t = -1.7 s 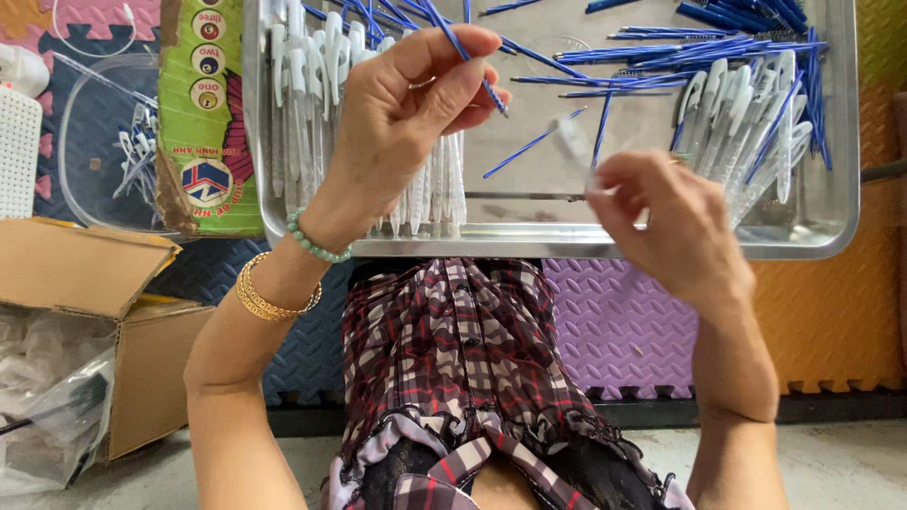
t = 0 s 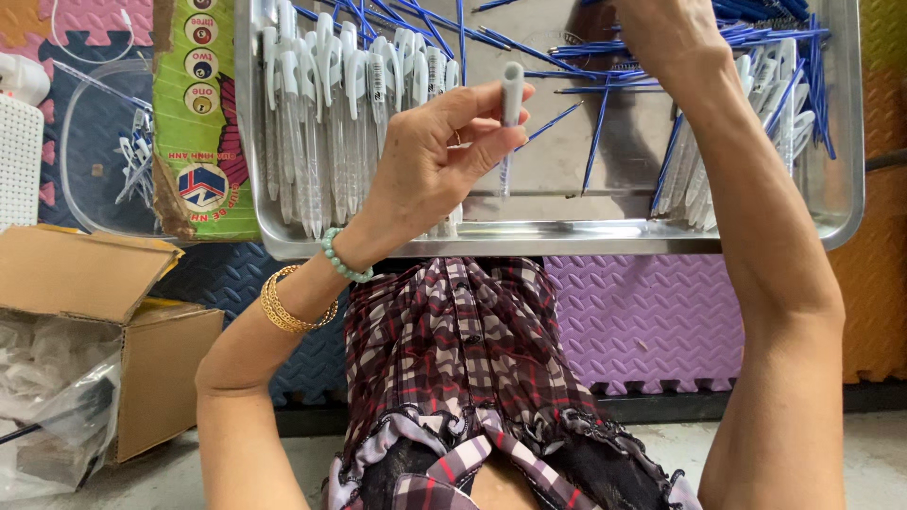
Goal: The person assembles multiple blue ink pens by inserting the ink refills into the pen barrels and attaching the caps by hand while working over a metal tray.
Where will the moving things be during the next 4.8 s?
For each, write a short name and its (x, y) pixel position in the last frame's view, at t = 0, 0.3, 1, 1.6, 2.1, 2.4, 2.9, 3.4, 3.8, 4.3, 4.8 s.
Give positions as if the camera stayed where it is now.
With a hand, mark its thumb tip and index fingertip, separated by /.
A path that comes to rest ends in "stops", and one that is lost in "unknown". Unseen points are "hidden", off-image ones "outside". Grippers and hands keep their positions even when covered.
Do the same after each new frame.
clear pen barrel with white clip: (510, 125) (512, 129) (506, 118) (505, 134) (526, 154) (539, 159) (537, 166) (521, 178) (510, 173) (518, 171) (508, 167)
blue pen plunger cap: hidden hidden (563, 118) (588, 118) (640, 77) (629, 91) (619, 94) (573, 122) (562, 110) (580, 92) hidden
left hand: (517, 138)/(525, 91) (514, 135)/(531, 84) (536, 143)/(537, 88) (539, 152)/(546, 132) (543, 177)/(554, 122) (536, 178)/(564, 132) (526, 167)/(565, 148) (519, 165)/(567, 149) (512, 156)/(560, 140) (512, 162)/(556, 171) (504, 152)/(553, 159)

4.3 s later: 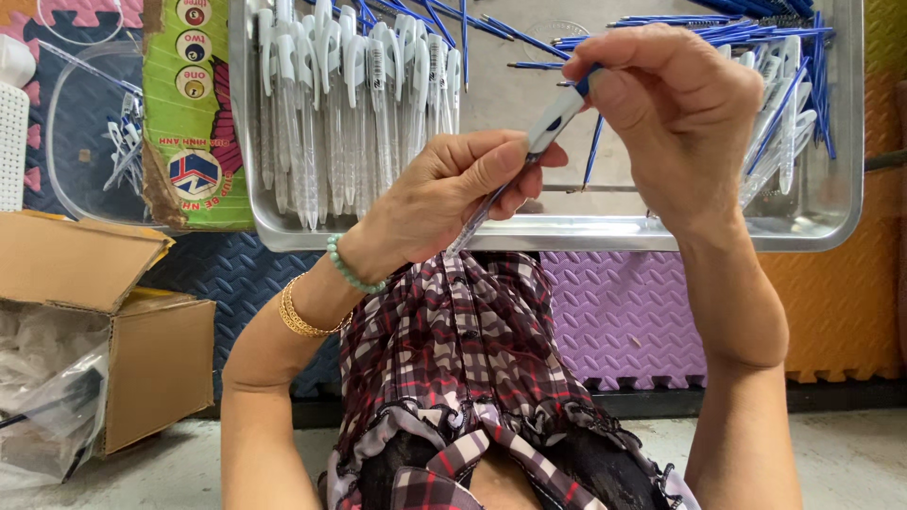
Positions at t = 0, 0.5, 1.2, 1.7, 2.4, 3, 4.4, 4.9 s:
clear pen barrel with white clip: (522, 163) (512, 158) (535, 170) (538, 162) (528, 172) (517, 200) stops
blue pen plunger cap: (587, 82) hidden hidden hidden hidden hidden (575, 189) (576, 186)
left hand: (515, 153)/(560, 164) (507, 143)/(556, 151) (526, 177)/(559, 184) (516, 180)/(534, 177) (502, 180)/(533, 180) (485, 195)/(511, 232) (503, 210)/(529, 194) (507, 207)/(531, 196)
right hand: (596, 67)/(588, 57) (586, 90)/(565, 85) (587, 114)/(604, 131) (579, 113)/(606, 123) (596, 130)/(583, 134) (590, 177)/(586, 171) (571, 188)/(573, 177) (581, 184)/(579, 178)

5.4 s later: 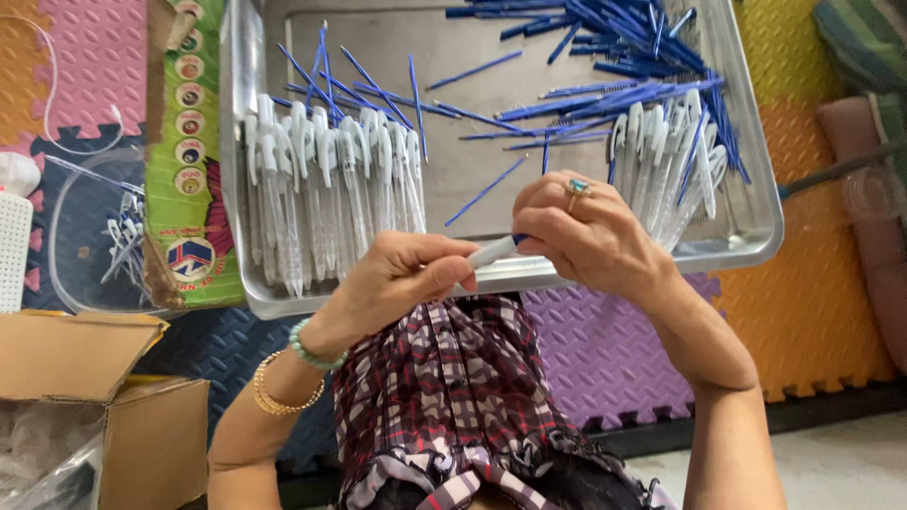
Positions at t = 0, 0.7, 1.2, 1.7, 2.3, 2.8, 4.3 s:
clear pen barrel with white clip: (475, 261) (489, 239) (480, 228) (476, 221) (474, 225) (472, 225) (396, 214)
blue pen plunger cap: (519, 238) (525, 210) (529, 191) (528, 177) (526, 180) (530, 179) (433, 169)
left hand: (461, 263)/(483, 251) (483, 255)/(490, 228) (457, 245)/(488, 226) (463, 254)/(479, 224) (464, 256)/(472, 226) (463, 255)/(472, 223) (374, 233)/(393, 208)
right hand: (515, 245)/(508, 230) (523, 200)/(537, 238) (527, 172)/(535, 179) (528, 160)/(544, 150) (531, 172)/(540, 164) (540, 166)/(539, 161) (561, 143)/(548, 145)

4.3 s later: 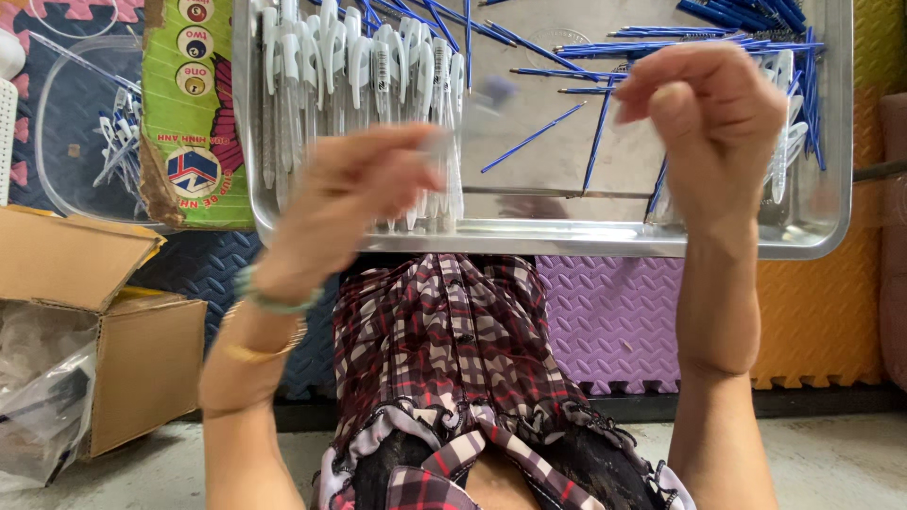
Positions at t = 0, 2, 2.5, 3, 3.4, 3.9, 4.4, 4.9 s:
blue ink refill: hidden hidden (697, 19) (699, 12) (584, 215) (568, 226) (633, 152) (696, 168)
left hand: (414, 161)/(438, 134) (267, 9)/outside (493, 202)/(506, 174) (493, 187)/(505, 151) (522, 173)/(546, 155) (511, 175)/(529, 158) (528, 190)/(535, 171) (529, 184)/(535, 170)
right hand: (656, 79)/(635, 81) (765, 13)/(753, 23) (697, 36)/(702, 29) (668, 19)/(703, 44) (537, 185)/(564, 171) (536, 245)/(528, 179) (600, 141)/(571, 135) (624, 166)/(630, 152)

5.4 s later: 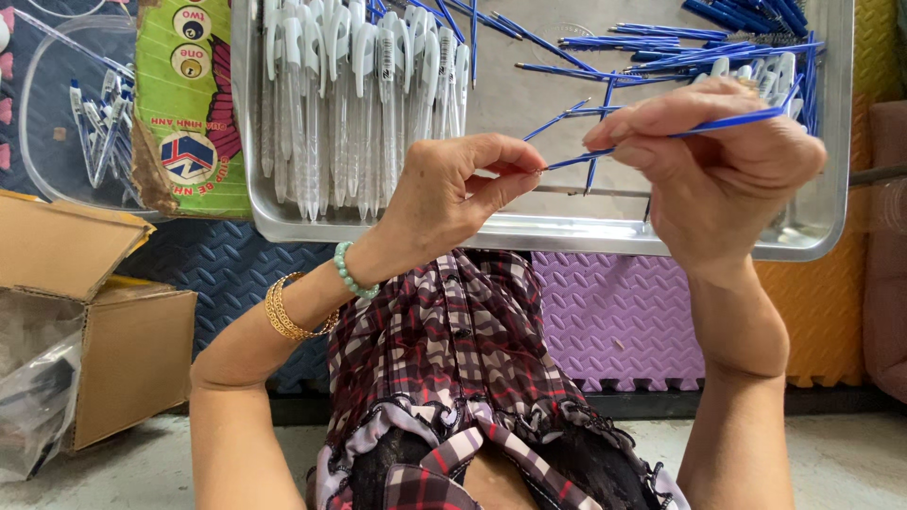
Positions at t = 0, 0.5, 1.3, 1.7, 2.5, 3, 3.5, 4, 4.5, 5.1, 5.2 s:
blue ink refill: (663, 137) (634, 141) (557, 116) (541, 76) outside (595, 5) (603, 9) (579, 153) (529, 186) hidden hidden
clear pen barrel with white clip: hidden hidden hidden (649, 136) (552, 132) (574, 113) (576, 109) (578, 116) (539, 147) (579, 138) (570, 126)
blue pen plunger cap: hidden hidden hidden hidden hidden hidden hidden hidden hidden (698, 50) (705, 79)
clear pen barrel with white clip: hidden hidden (669, 163) (638, 134) (659, 119) stops
left hand: (536, 181)/(539, 168) (534, 184)/(540, 169) (530, 187)/(532, 165) (528, 170)/(526, 150) (563, 78)/(560, 41) (599, 126)/(610, 57) (610, 139)/(629, 46) (592, 113)/(602, 57) (554, 116)/(582, 76) (605, 164)/(624, 90) (603, 155)/(616, 82)
right hand: (617, 121)/(622, 130) (587, 128)/(595, 128) (653, 137)/(697, 119) (633, 136)/(668, 92) (547, 171)/(562, 148) (549, 164)/(569, 139) (551, 160)/(576, 128) (702, 17)/(707, 14) (736, 15)/outside (713, 60)/(714, 41) (689, 80)/(697, 67)

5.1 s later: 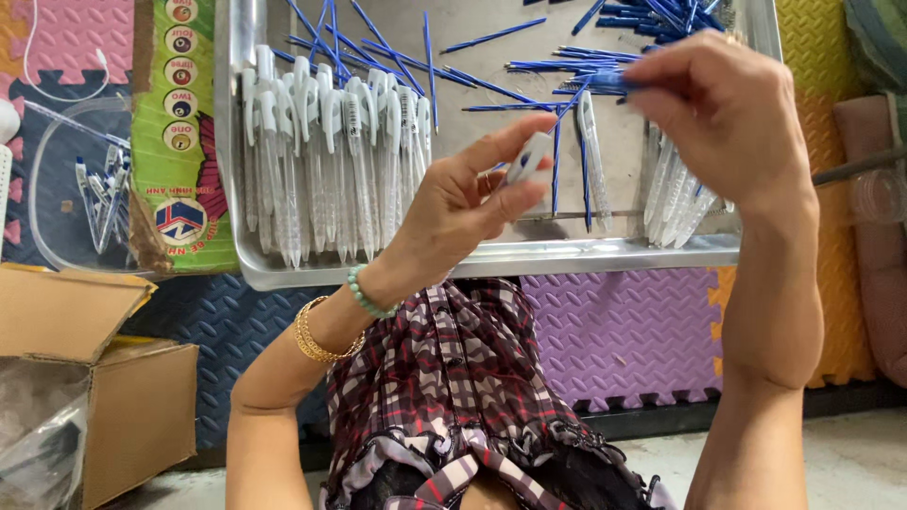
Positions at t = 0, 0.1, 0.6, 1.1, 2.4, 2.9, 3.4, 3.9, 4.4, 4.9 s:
clear pen barrel with white clip: (517, 170) (508, 161) (467, 162) (471, 171) (530, 208) (523, 201) (520, 208) (503, 203) (500, 213) (524, 206)
blue pen plunger cap: (618, 84) (623, 109) (558, 168) (574, 174) (623, 147) (612, 150) (591, 151) (574, 158) (558, 164) hidden
left hand: (541, 191)/(551, 126) (538, 183)/(544, 120) (513, 164)/(508, 160) (511, 176)/(509, 127) (528, 198)/(562, 178) (545, 222)/(559, 171) (532, 204)/(568, 177) (508, 185)/(547, 174) (509, 191)/(548, 204) (524, 222)/(541, 190)
right hand: (633, 91)/(630, 76) (610, 111)/(615, 100) (550, 179)/(565, 160) (563, 179)/(578, 166) (615, 142)/(616, 142) (590, 159)/(588, 152) (563, 152)/(601, 135) (568, 167)/(546, 149) (565, 156)/(575, 141) (549, 182)/(561, 166)

